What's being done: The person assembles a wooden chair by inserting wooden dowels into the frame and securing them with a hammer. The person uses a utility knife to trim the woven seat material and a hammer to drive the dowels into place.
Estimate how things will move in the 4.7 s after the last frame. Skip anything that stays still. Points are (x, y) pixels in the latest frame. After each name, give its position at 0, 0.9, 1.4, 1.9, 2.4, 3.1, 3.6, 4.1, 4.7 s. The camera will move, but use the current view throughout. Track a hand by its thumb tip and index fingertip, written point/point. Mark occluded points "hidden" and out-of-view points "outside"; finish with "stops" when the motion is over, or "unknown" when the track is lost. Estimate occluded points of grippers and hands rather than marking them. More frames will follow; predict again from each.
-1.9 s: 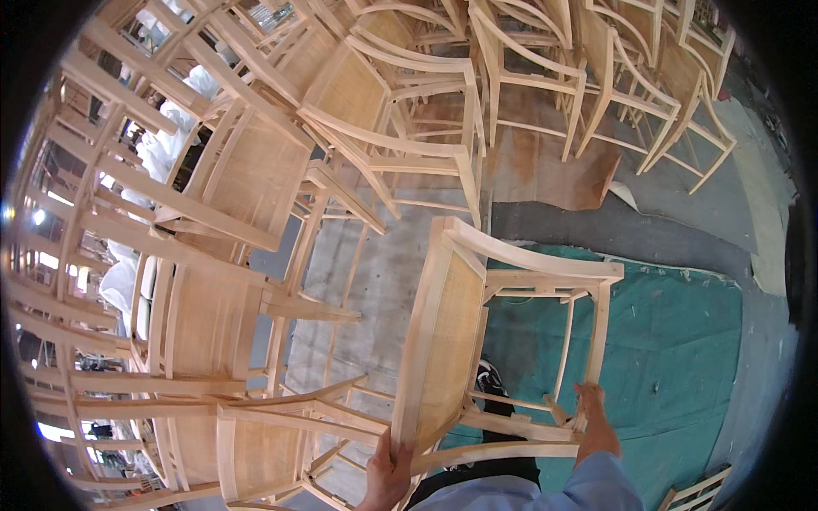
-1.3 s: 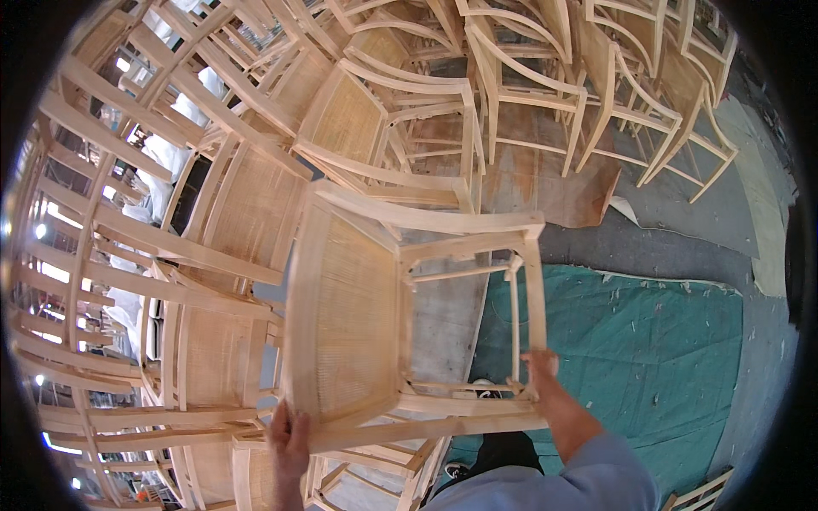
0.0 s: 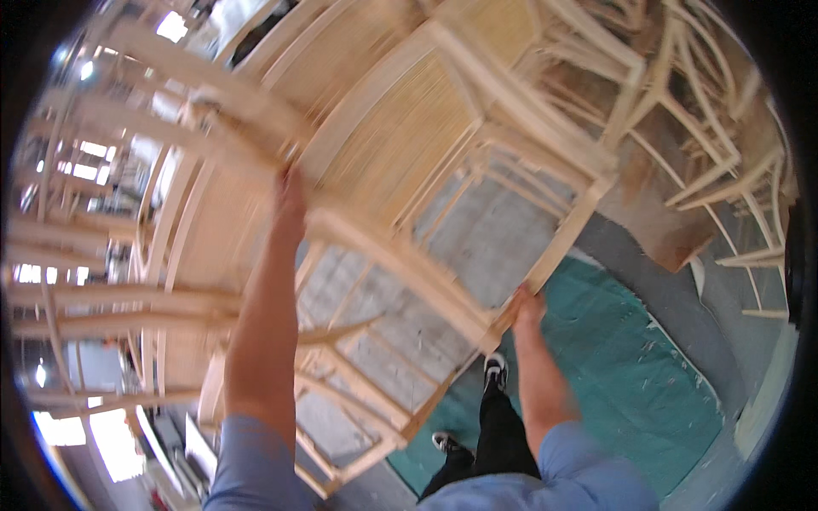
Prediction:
wooden armchair with woven back: (454, 189) (480, 161) (480, 161) (480, 161) (480, 161) (480, 161) (480, 161) (480, 161) hidden
wooden armchair with woven back: (345, 399) (301, 389) (319, 351) (329, 336) (338, 324) (366, 302) (366, 302) hidden hidden
left hand: (302, 160)/(302, 154) (280, 465)/(305, 464) (299, 443)/(318, 443) (319, 424)/(333, 418) (333, 428)/(350, 423) (388, 447)/(396, 445) (569, 494)/(561, 490) (694, 433)/(682, 439) unknown
right hand: (525, 282)/(527, 283) (380, 409)/(386, 396) (419, 377)/(423, 360) (457, 349)/(474, 326) (469, 342)/(508, 324) outside outside/(598, 509) outside unknown

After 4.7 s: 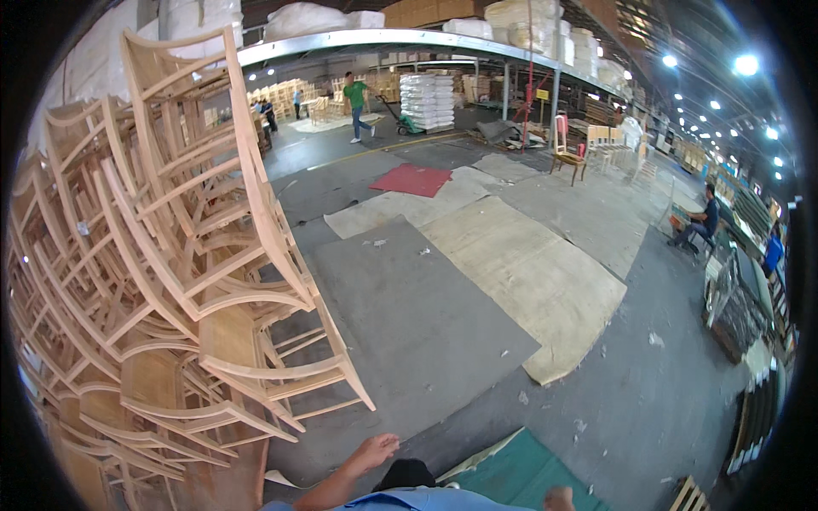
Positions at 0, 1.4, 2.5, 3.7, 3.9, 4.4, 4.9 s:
left hand: (402, 439)/(404, 434) (369, 230)/(367, 239) (349, 165)/(349, 168) (348, 139)/(348, 141) (347, 127)/(346, 129) (352, 136)/(353, 137) (339, 120)/(340, 121)
right hand: (544, 486)/(541, 485) (464, 192)/(463, 192) (404, 148)/(404, 149) (383, 139)/(383, 140) (380, 137)/(380, 139) (377, 122)/(376, 122) (365, 128)/(365, 129)

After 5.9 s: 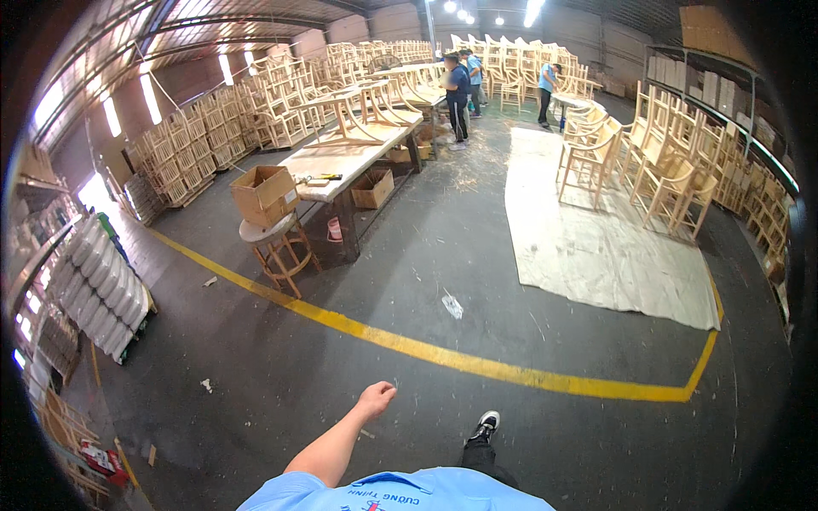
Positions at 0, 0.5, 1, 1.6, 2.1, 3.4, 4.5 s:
wooden armchair with woven back: (355, 115) (355, 115) (355, 115) (355, 115) (355, 115) (350, 124) (333, 138)
left hand: (402, 387)/(401, 390) (395, 386)/(395, 397) (375, 240)/(375, 244) (379, 215)/(381, 218) (360, 171)/(361, 174) (349, 137)/(346, 140) (319, 152)/(313, 154)
right hand: (516, 507)/(512, 510) (579, 284)/(577, 285) (485, 287)/(487, 293) (469, 179)/(471, 183) (439, 180)/(439, 180) (376, 127)/(376, 127) (356, 141)/(356, 139)

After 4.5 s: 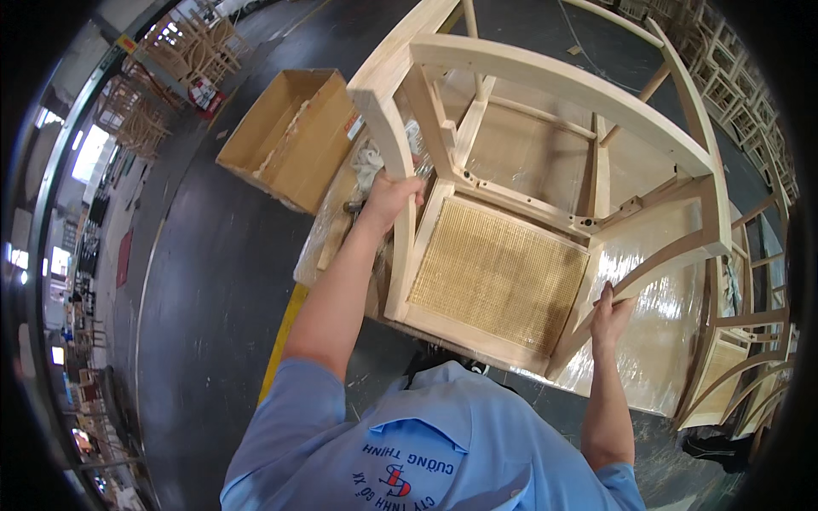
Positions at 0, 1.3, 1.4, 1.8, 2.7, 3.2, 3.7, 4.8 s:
wooden armchair with woven back: (537, 204) (511, 204) stops
yellow utility knife: (360, 248) (360, 248) (365, 245) (367, 253) (476, 328) (456, 308) (443, 302) (440, 303)
left hand: (422, 182)/(420, 163) (343, 258)/(345, 256) (341, 262)/(344, 259) (317, 282)/(321, 281) (416, 304)/(400, 298) (420, 298)/(395, 295) (420, 305)/(400, 295) (418, 308)/(397, 295)
right hand: (608, 282)/(621, 280) (360, 283)/(371, 273) (356, 273)/(374, 256) (360, 273)/(380, 260) (486, 337)/(483, 333) (469, 318)/(465, 302) (455, 308)/(446, 292) (461, 308)/(444, 294)

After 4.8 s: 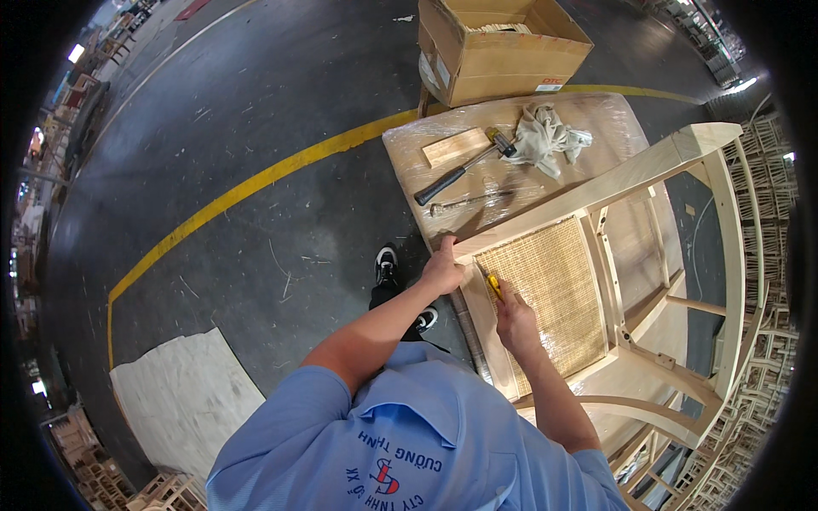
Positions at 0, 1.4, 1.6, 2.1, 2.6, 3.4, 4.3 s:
yellow utility knife: (493, 284) (499, 309) (517, 343) (519, 373) (518, 342) (493, 284) (489, 281)
left hand: (461, 266)/(453, 238) (450, 271)/(448, 246) (464, 295)/(471, 258) (451, 291)/(468, 264) (454, 282)/(476, 261) (454, 287)/(473, 265) (453, 287)/(470, 268)
right hand: (503, 303)/(501, 280) (507, 328)/(508, 305) (517, 363)/(524, 340) (514, 390)/(524, 373) (515, 361)/(523, 342) (499, 300)/(501, 280) (496, 300)/(499, 279)

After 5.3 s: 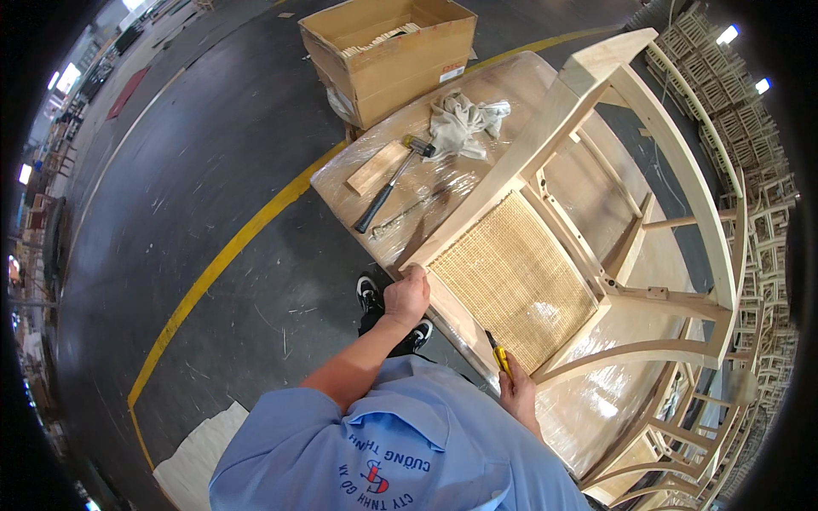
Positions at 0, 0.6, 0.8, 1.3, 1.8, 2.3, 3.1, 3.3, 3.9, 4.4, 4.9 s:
yellow utility knife: (500, 356) (568, 381) (582, 399) (535, 427) (516, 427) (527, 367) (520, 361) (519, 360) (516, 355) (517, 361) (553, 386)
left hand: (426, 279)/(418, 276) (425, 314)/(434, 295) (420, 345)/(434, 334) (464, 362)/(484, 360) (470, 369)/(486, 364) (482, 350)/(474, 346) (485, 353)/(473, 344) (485, 353)/(474, 345) (486, 353)/(474, 345) (485, 351)/(473, 343) (487, 370)/(500, 350)
right hand: (503, 374)/(509, 353) (560, 397)/(571, 381) (574, 409)/(586, 395) (533, 435)/(536, 426) (513, 437)/(519, 427) (530, 385)/(533, 363) (527, 372)/(523, 353) (528, 373)/(523, 353) (530, 373)/(521, 352) (531, 376)/(523, 357) (557, 402)/(560, 381)

